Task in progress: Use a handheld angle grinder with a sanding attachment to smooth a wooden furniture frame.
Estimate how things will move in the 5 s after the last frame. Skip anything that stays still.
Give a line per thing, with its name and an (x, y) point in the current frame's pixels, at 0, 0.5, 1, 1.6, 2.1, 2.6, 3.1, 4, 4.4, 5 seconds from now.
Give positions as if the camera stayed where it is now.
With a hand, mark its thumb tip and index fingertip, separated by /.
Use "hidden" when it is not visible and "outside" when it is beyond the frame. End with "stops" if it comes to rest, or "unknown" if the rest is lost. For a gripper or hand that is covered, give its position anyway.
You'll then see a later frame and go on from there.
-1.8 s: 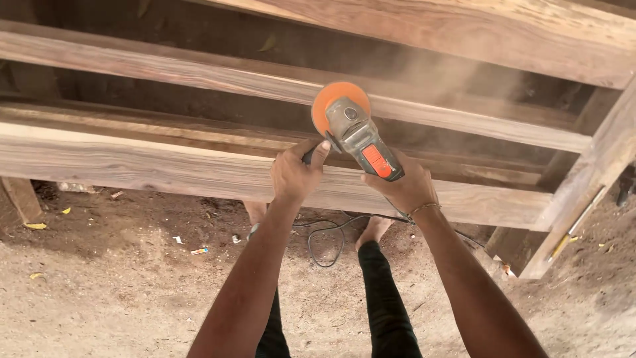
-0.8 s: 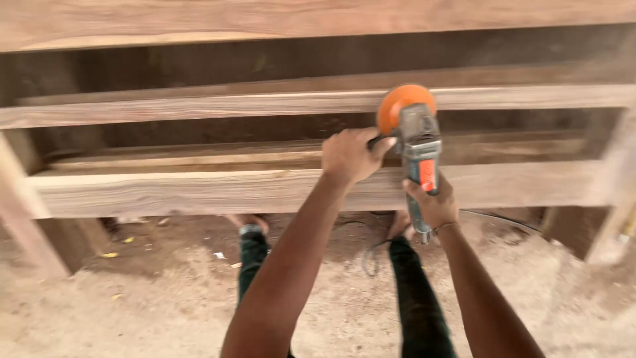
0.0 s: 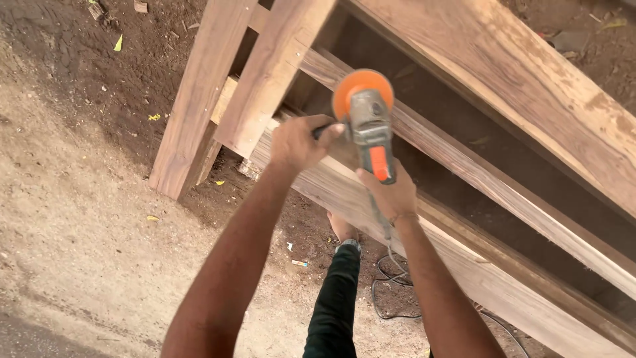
angle grinder with orange sanding disc: (372, 134) (295, 108) (322, 65) (270, 169) (335, 31) (276, 139) (289, 123) (308, 206) (277, 211) (290, 207)
left hand: (342, 130)/(333, 126) (262, 118)/(262, 117) (285, 71)/(282, 71) (243, 174)/(244, 169) (287, 29)/(282, 35) (246, 151)/(246, 148) (256, 137)/(257, 135) (282, 217)/(284, 214) (249, 222)/(260, 226) (263, 220)/(268, 214)
right hand: (360, 174)/(379, 162) (299, 153)/(320, 128) (319, 115)/(338, 96) (281, 198)/(300, 175) (324, 80)/(346, 68) (285, 178)/(300, 149) (295, 170)/(319, 138) (311, 239)/(328, 201) (281, 240)/(295, 204) (302, 238)/(319, 201)

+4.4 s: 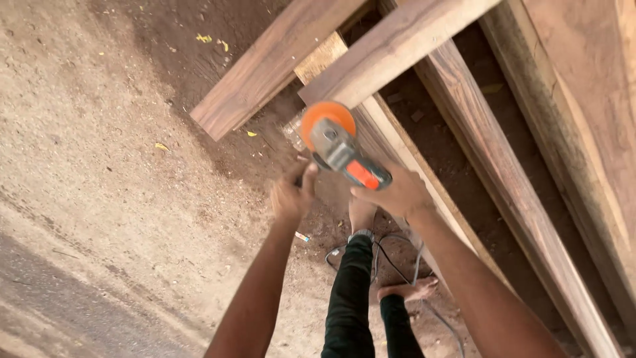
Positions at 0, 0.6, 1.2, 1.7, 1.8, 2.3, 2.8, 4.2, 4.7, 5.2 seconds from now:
angle grinder with orange sanding disc: (343, 156) (367, 156) (498, 131) (511, 189) (513, 198) (548, 267) (491, 195) outside outside (632, 162)
left hand: (308, 159)/(309, 165) (337, 162)/(332, 156) (466, 126)/(445, 125) (489, 181)/(470, 176) (491, 191)/(472, 184) (537, 258)/(517, 245) (471, 189)/(456, 176) (613, 2)/(574, 5) (629, 68)/(587, 66) (627, 143)/(591, 133)
right hand: (351, 189)/(365, 154) (379, 194)/(397, 159) (483, 179)/(497, 163) (495, 227)/(511, 210) (499, 236)/(516, 218) (516, 292)/(527, 283) (468, 235)/(487, 218) (603, 86)/(617, 73) (603, 145)/(619, 129) (585, 202)/(600, 190)

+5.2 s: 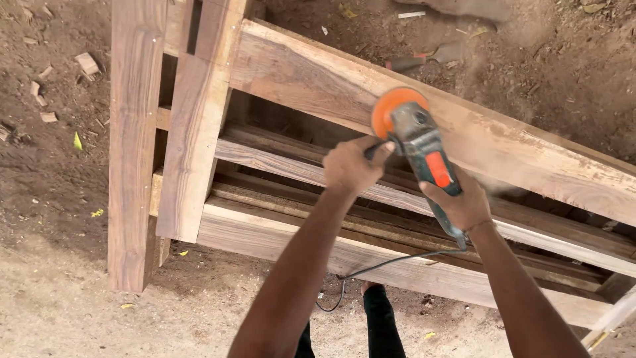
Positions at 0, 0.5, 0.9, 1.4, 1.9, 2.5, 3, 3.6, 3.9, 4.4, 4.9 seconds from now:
angle grinder with orange sanding disc: (423, 143) (310, 80) (324, 91) (390, 113) (470, 148) (529, 186) (573, 201) (516, 193) (393, 165) (244, 124) (237, 132)
left hand: (394, 144)/(382, 143) (279, 95)/(268, 93) (290, 102)/(283, 103) (360, 121)/(348, 123) (442, 153)/(423, 154) (504, 188)/(486, 184) (550, 198)/(530, 192) (511, 186)/(487, 179) (378, 159)/(360, 153) (207, 122)/(199, 118) (203, 141)/(200, 132)
right hand: (422, 187)/(436, 164) (328, 132)/(341, 104) (335, 140)/(347, 117) (398, 162)/(407, 144) (472, 195)/(476, 178) (530, 229)/(533, 205) (567, 240)/(568, 222) (490, 224)/(481, 221) (379, 202)/(386, 201) (240, 174)/(264, 166) (248, 182)/(277, 162)

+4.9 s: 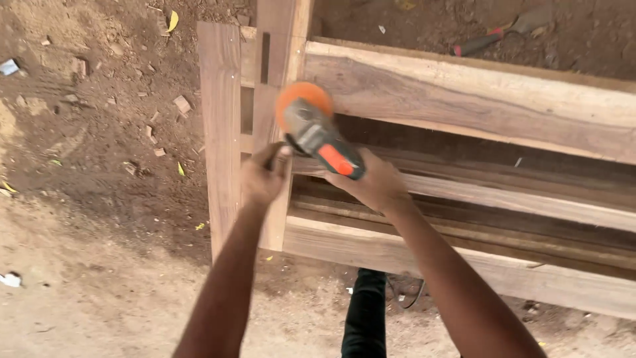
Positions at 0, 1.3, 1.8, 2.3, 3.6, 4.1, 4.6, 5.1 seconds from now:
angle grinder with orange sanding disc: (317, 138) (319, 74) (292, 148) (324, 70) (321, 89) (313, 117) (316, 80) (315, 123)
left hand: (290, 150)/(285, 142) (281, 84)/(279, 81) (266, 162)/(263, 156) (285, 91)/(280, 85) (287, 101)/(285, 98) (279, 128)/(278, 127) (277, 98)/(273, 85) (281, 133)/(278, 130)
right hand: (332, 182)/(353, 161) (325, 125)/(345, 112) (307, 186)/(323, 168) (333, 131)/(350, 116) (333, 142)/(347, 135) (325, 166)/(342, 154) (327, 137)/(342, 124) (327, 172)/(343, 159)

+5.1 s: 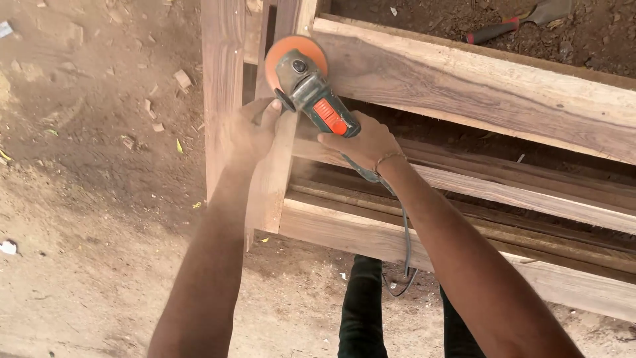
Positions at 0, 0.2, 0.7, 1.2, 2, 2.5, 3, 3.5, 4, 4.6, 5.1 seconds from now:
angle grinder with orange sanding disc: (310, 92) (305, 109) (292, 174) (285, 212) outside outside outside outside outside (327, 50) outside
left hand: (276, 103)/(273, 101) (271, 120)/(269, 116) (263, 188)/(263, 180) (270, 231)/(273, 227) outside outside outside outside outside (299, 63)/(293, 62) outside
right hand: (321, 142)/(339, 132) (316, 157)/(334, 145) (308, 214)/(324, 192) (312, 242)/(323, 207) outside outside outside (362, 46)/(373, 27) outside (343, 97)/(356, 88) outside

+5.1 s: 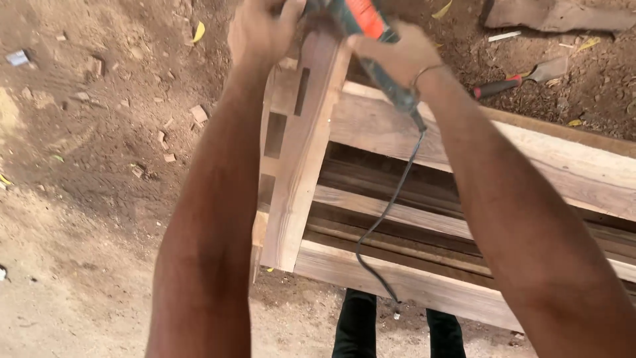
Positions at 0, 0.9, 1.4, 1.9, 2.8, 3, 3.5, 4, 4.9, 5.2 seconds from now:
angle grinder with orange sanding disc: (358, 10) (281, 224) (377, 264) outside outside (607, 229) (475, 202) (293, 175) (377, 164) (299, 148)
left hand: (298, 11)/(283, 15) (261, 243)/(262, 238) (354, 277)/(341, 271) outside outside/(632, 206) (609, 220)/(581, 212) (450, 196)/(435, 185) (274, 185)/(265, 184) (348, 177)/(333, 174) (274, 166)/(266, 168)
right hand: (351, 54)/(369, 52) (303, 258)/(318, 231) (405, 311)/(403, 279) outside outside/(622, 254) (587, 264)/(577, 260) (466, 243)/(466, 235) (316, 226)/(338, 206) (395, 217)/(408, 185) (328, 203)/(342, 166)

